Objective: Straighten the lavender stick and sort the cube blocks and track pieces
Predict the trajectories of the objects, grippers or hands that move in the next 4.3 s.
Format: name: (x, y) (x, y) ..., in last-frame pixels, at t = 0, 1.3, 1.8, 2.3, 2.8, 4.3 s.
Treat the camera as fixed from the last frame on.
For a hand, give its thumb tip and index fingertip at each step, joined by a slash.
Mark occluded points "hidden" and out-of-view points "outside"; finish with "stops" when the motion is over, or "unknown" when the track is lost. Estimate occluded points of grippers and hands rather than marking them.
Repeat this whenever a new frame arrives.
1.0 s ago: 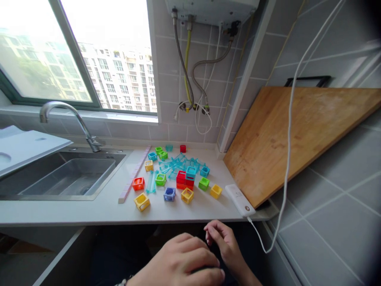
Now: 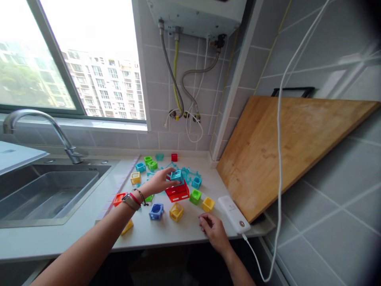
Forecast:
cyan cube block: (176, 176) (155, 174) (163, 159) (163, 162) stops
red cube block: (170, 188) (180, 189) (184, 188) (179, 193) (182, 193) (179, 198)
red cube block: (181, 186) (192, 189) (195, 189) (191, 193) (193, 193) (191, 195)
orange cube block: (173, 196) (180, 199) (183, 199) (178, 204) (181, 204) (179, 212)
orange cube block: (183, 194) (191, 199) (194, 199) (190, 204) (193, 203) (190, 208)
yellow cube block: (176, 212) (176, 212) (176, 212) (169, 210) (166, 211) (166, 211)
left hand: (178, 183)/(177, 174) (163, 177)/(156, 173) (165, 162)/(161, 157) (169, 161)/(166, 157) (157, 230)/(159, 220) (168, 217)/(170, 208)
right hand: (200, 218)/(199, 221) (183, 196)/(195, 183) (186, 196)/(198, 186) (182, 200)/(193, 188) (184, 198)/(196, 188) (188, 199)/(189, 194)

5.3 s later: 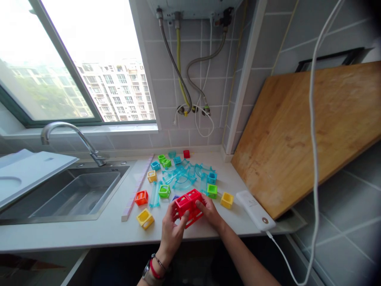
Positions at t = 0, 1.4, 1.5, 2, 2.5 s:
red cube block: (182, 205) (187, 186) (183, 195) stops
red cube block: (195, 199) (190, 208) (190, 209) (193, 229) (213, 237)
orange cube block: (186, 220) (190, 233) (190, 233) (182, 253) (184, 270)
orange cube block: (197, 212) (199, 222) (199, 223) (198, 248) (215, 265)
left hand: (186, 211)/(180, 200) (182, 189)/(182, 176) (179, 194)/(180, 185) (190, 264)/(178, 231) (197, 284)/(193, 255)
right hand: (196, 202)/(191, 197) (193, 204)/(184, 208) (193, 205)/(186, 208) (197, 231)/(192, 221) (219, 233)/(209, 238)

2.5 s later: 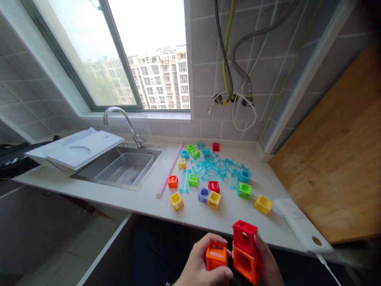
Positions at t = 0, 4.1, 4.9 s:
red cube block: (245, 236) (242, 204) (241, 200)
orange cube block: (217, 258) (240, 277) (275, 234)
orange cube block: (246, 264) (255, 208) (251, 205)
left hand: (232, 277)/(225, 247) (235, 261)/(235, 243) (241, 207)/(251, 207)
right hand: (254, 235)/(240, 235) outside/(239, 261) (280, 242)/(279, 225)

